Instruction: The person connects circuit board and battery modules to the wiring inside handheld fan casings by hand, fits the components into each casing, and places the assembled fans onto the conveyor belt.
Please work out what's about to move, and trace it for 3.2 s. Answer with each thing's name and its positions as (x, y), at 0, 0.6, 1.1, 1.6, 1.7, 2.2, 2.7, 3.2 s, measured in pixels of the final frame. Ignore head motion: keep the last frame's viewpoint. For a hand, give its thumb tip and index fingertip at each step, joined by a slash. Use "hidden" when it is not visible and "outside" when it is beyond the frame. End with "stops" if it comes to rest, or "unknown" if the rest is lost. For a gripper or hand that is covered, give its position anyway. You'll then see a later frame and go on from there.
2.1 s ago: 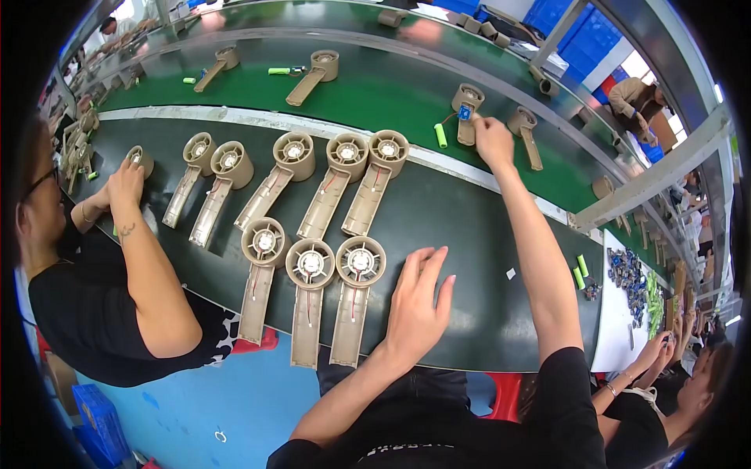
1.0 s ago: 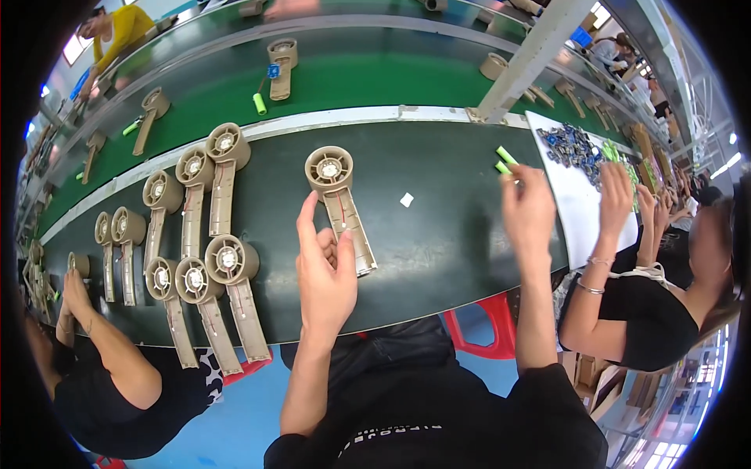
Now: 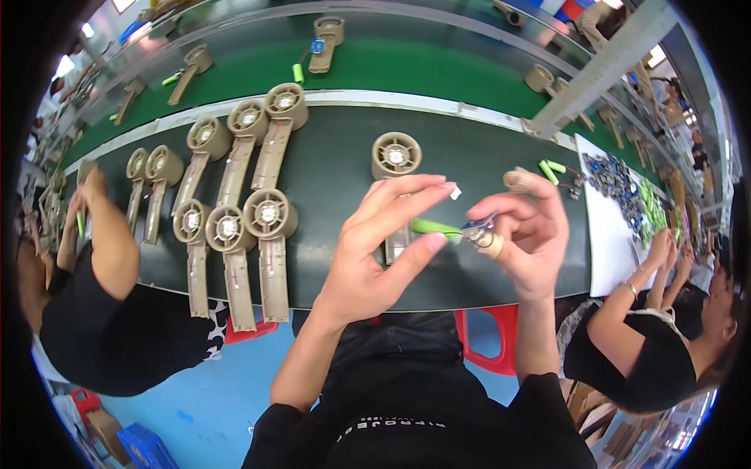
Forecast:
blue circuit board with green battery: (461, 230) (379, 214) (401, 234) (373, 206) (374, 208) (370, 206) (366, 214) (374, 205)
left hand: (431, 237)/(452, 196) (388, 220)/(386, 182) (399, 235)/(394, 187) (387, 227)/(364, 183) (385, 228)/(365, 183) (355, 207)/(365, 176) (375, 222)/(385, 198) (388, 220)/(385, 208)
right hand: (476, 241)/(504, 176) (391, 250)/(383, 177) (420, 229)/(384, 188) (388, 230)/(392, 219) (385, 236)/(388, 229) (396, 257)/(395, 259) (396, 215)/(398, 213) (413, 205)/(401, 197)

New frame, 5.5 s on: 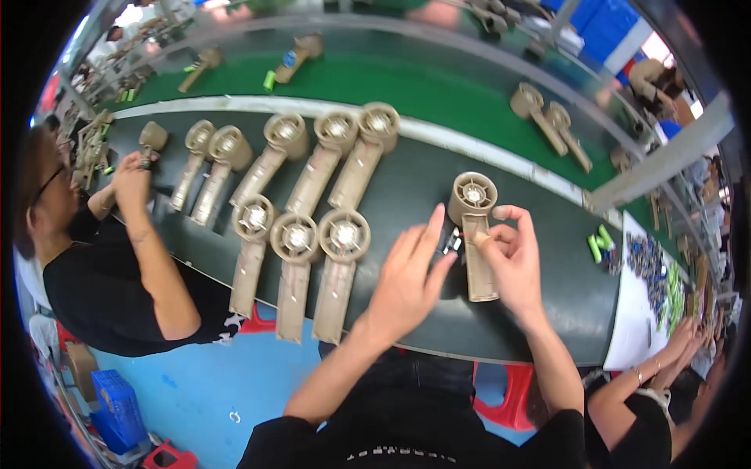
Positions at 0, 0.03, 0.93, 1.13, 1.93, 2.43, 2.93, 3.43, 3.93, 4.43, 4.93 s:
beige fan casing: (476, 226) (468, 214) (419, 68) stops
beige fan casing: (537, 115) (537, 115) (537, 115) (522, 103) (499, 244) (486, 239) (486, 239) (486, 239) (484, 240) (488, 251) (486, 254)
blue circuit board with green battery: (452, 243) (441, 236) (395, 76) stops
blue circuit board with green battery: hidden hidden hidden hidden hidden (634, 262) (511, 323) (402, 286) (467, 262) (467, 249) (450, 254)
left hand: (447, 252)/(445, 207) (444, 254)/(439, 209) (444, 263)/(442, 244) (442, 262)/(442, 243) (472, 263)/(462, 211) (460, 263)/(465, 230) (478, 302)/(501, 276) (472, 268)/(469, 263) (469, 249)/(462, 248) (467, 250)/(475, 239) (464, 240)/(463, 241)
right hand: (476, 237)/(492, 209) (475, 222)/(489, 196) (533, 132)/(546, 122) (524, 131)/(538, 125) (580, 262)/(589, 253) (625, 261)/(648, 242) (501, 313)/(527, 261) (503, 242)/(495, 231) (479, 257)/(473, 243) (477, 257)/(473, 250) (478, 254)/(478, 244)

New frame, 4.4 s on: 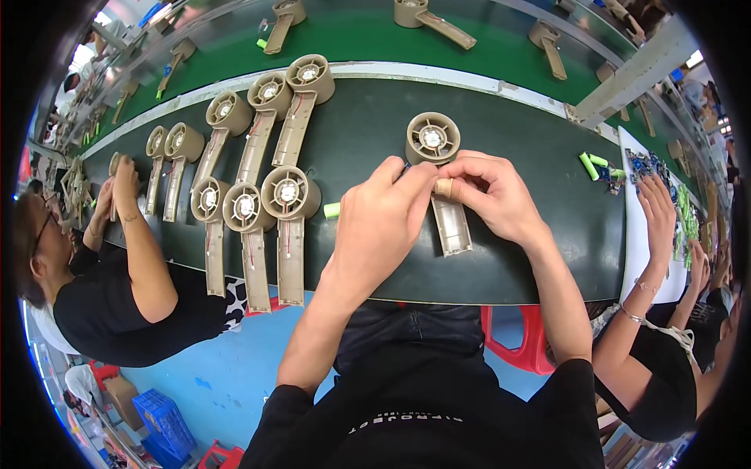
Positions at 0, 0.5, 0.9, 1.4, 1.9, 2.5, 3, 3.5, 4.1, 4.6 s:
beige fan casing: (441, 176) (438, 180) (437, 188) (434, 190) (432, 191) (441, 173) (413, 11) outside stops
beige fan casing: (428, 19) (428, 19) (428, 19) (428, 19) (428, 19) (428, 19) (428, 19) (290, 6) (432, 166) (430, 189)
blue circuit board with green battery: (401, 175) (386, 185) (402, 187) (415, 187) (416, 186) (412, 177) (425, 37) (411, 30) (377, 16) (377, 16)
left hand: (425, 181)/(431, 167) (419, 170)/(424, 173) (413, 195)/(406, 163) (420, 199)/(420, 170) (420, 202)/(425, 171) (415, 197)/(410, 156) (419, 202)/(414, 181) (422, 210)/(418, 190) (419, 181)/(387, 138) (424, 190)/(389, 136)
right hand: (444, 188)/(438, 181) (444, 184)/(438, 172) (443, 185)/(442, 173) (442, 185)/(439, 175) (448, 186)/(442, 175) (452, 180)/(467, 147) (422, 15)/(438, 8) (348, 19)/(351, 0) (446, 213)/(463, 169) (607, 186)/(610, 177)

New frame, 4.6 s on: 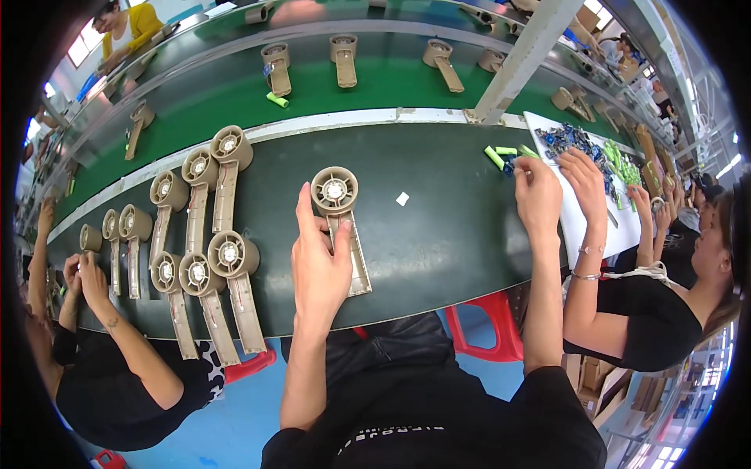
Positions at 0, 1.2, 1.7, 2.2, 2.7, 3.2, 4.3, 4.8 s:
beige fan casing: (341, 223) (336, 223) (336, 223) (335, 223) (342, 227) (337, 227) (304, 180) (267, 73)
blue circuit board with green battery: (519, 164) (375, 263) (289, 269) (310, 243) (320, 234) (322, 231) (293, 217) (258, 92)
left hand: (345, 225)/(305, 186) (380, 261)/(393, 216) (323, 253)/(323, 241) (332, 240)/(330, 225) (334, 242)/(332, 215) (338, 241)/(334, 212) (315, 232)/(289, 197) (328, 239)/(314, 216)
right hand: (522, 169)/(523, 160) (401, 243)/(364, 177) (365, 216)/(358, 207) (350, 233)/(341, 224) (355, 226)/(352, 221) (359, 221)/(354, 214) (333, 173)/(341, 147) (272, 57)/(293, 45)

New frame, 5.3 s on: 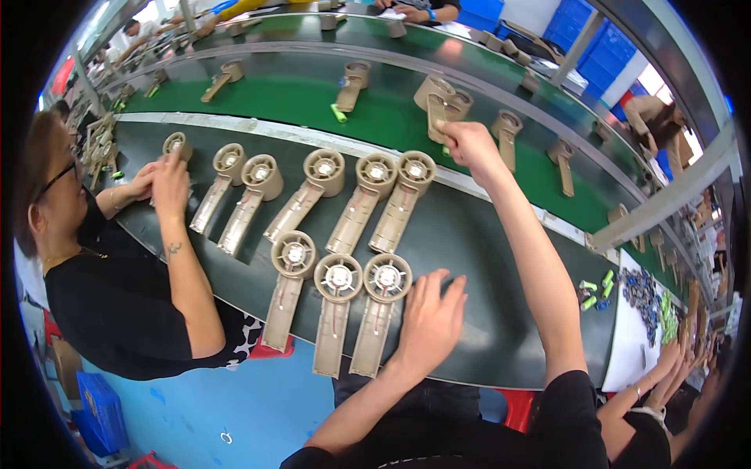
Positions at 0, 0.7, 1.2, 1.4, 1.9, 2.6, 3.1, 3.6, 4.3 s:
beige fan casing: (437, 106) (468, 293) (492, 300) (492, 300) (492, 300) (487, 298) (493, 304) (493, 307) (498, 310)
blue circuit board with green battery: hidden (601, 295) (613, 302) (617, 345) (518, 333) (493, 315) (503, 320) (506, 319) (510, 316)
left hand: (458, 298)/(457, 276) (470, 300)/(455, 253) (483, 291)/(490, 276) (513, 315)/(536, 288) (465, 314)/(471, 291) (469, 290)/(468, 298) (460, 310)/(467, 285) (466, 313)/(473, 288) (465, 312)/(480, 290)
right hand: (433, 124)/(439, 142) (589, 286)/(593, 274) (607, 284)/(620, 277) (568, 300)/(590, 293) (535, 291)/(538, 268) (481, 303)/(483, 293) (485, 299)/(489, 292) stops

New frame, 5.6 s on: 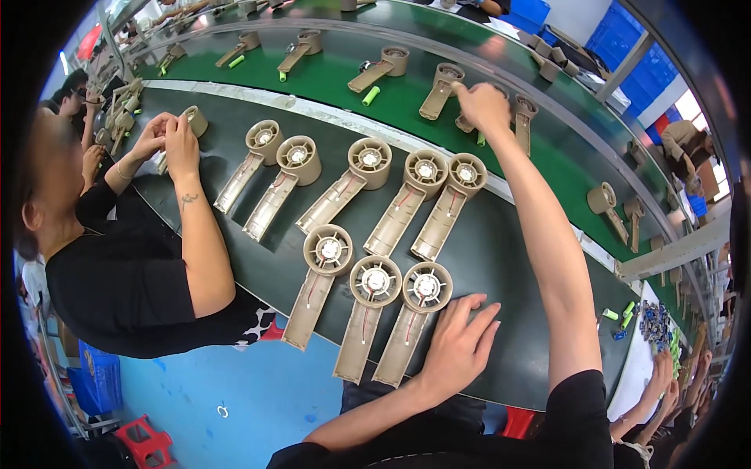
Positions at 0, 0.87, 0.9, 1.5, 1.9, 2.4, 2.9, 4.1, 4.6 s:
beige fan casing: (475, 113) (555, 167) stops
beige fan casing: (441, 90) (481, 301) (477, 298) (524, 318) (524, 318) (524, 318) (519, 313) (524, 320) (523, 324)
blue circuit board with green battery: (481, 137) (547, 182) stops
blue circuit board with green battery: (604, 323) (604, 323) (604, 323) (601, 324) (554, 352) hidden hidden (501, 316) (503, 320)
left hand: (492, 325)/(495, 305) (497, 321)/(488, 274) (496, 320)/(487, 273) (522, 328)/(536, 306) (541, 355)/(572, 322) (502, 344)/(499, 341) (494, 324)/(501, 316) (493, 325)/(511, 304) (494, 328)/(514, 307)
right hand: (455, 89)/(469, 101) (504, 363)/(495, 357) (527, 355)/(520, 348) (608, 333)/(616, 317) (571, 371)/(588, 358) (529, 322)/(522, 312) (508, 321)/(501, 312) (514, 317)/(512, 310) (518, 320)/(521, 315)

